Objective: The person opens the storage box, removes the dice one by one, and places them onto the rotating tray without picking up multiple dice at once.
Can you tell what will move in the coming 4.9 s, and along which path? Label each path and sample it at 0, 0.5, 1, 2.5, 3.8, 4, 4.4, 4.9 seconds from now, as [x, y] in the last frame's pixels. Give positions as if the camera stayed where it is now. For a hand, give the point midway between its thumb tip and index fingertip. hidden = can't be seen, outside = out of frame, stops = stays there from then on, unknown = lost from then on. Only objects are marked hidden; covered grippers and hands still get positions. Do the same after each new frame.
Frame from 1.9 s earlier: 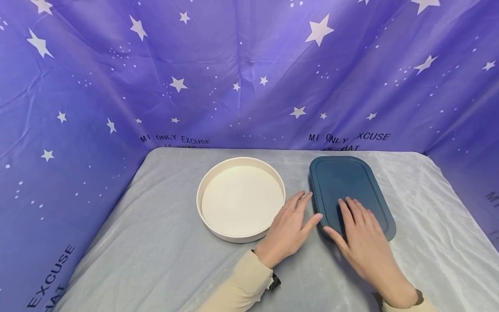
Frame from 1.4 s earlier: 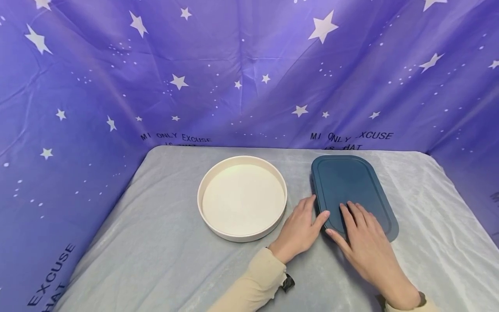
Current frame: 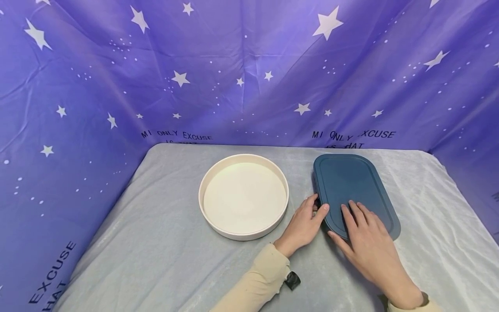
dark teal box lid: [356, 195] [357, 193] [360, 192] hidden hidden [403, 186] [409, 189] [414, 190]

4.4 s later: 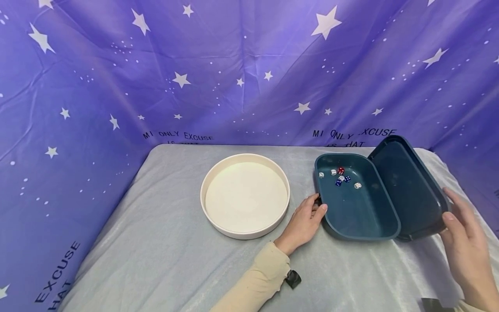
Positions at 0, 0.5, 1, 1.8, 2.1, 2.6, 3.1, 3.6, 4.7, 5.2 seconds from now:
dark teal box lid: [409, 186] [414, 187] [421, 191] [426, 197] [423, 201] [415, 205] stops
right hand: [452, 204] [463, 204] [480, 208] [479, 217] [475, 218] [463, 217] [432, 200] [411, 189] [356, 171] [350, 167]

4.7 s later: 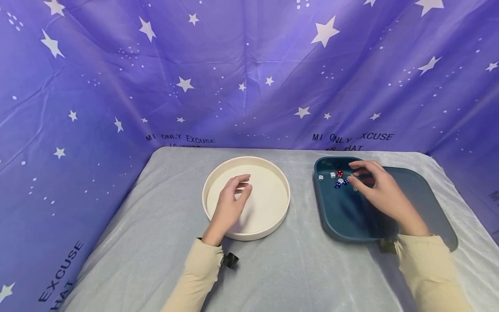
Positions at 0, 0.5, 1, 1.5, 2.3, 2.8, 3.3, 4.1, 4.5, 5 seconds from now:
white die: [320, 178] [320, 178] [320, 178] [320, 178] [320, 178] [321, 177] [321, 178] [326, 170] [321, 166] [306, 164]
left hand: [254, 181] [232, 182] [215, 185] [205, 189] [207, 196] stops
right hand: [354, 173] [349, 169] [339, 166] [332, 166] [328, 173] [326, 177] [325, 178] [330, 170] [325, 165] [310, 165]

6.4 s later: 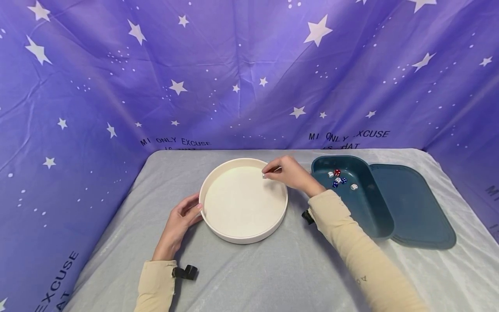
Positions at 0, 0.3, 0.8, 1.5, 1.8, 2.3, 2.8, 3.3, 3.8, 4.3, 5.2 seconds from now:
white die: [264, 176] [259, 181] [253, 188] [250, 192] stops
right hand: [267, 175] [261, 180] [255, 186] [252, 190] [252, 188] [256, 182] [263, 177] [275, 172] [290, 168] [303, 166] [324, 167]

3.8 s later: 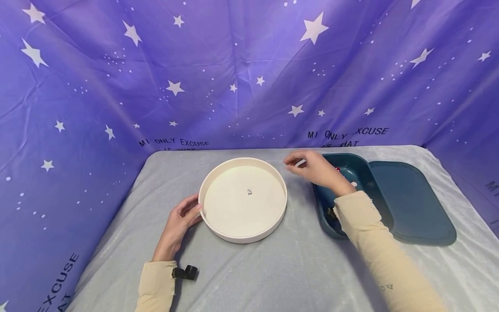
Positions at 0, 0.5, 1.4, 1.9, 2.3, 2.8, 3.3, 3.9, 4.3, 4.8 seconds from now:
right hand: [289, 167] [302, 165] [323, 166] [330, 165] [332, 165] [331, 166] [330, 169] stops

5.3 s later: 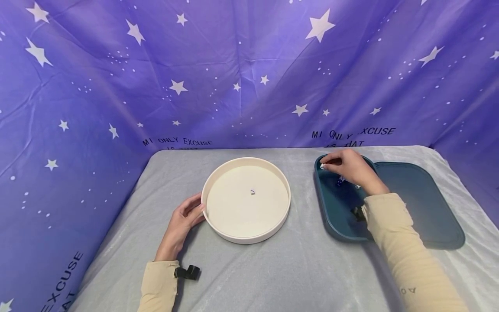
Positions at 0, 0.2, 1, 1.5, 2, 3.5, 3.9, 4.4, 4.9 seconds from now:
white die: [323, 166] [318, 166] [297, 168] [284, 172] [273, 178] [261, 189] stops
right hand: [327, 166] [322, 165] [300, 168] [287, 171] [277, 177] [264, 187] [267, 182] [277, 177] [291, 173]

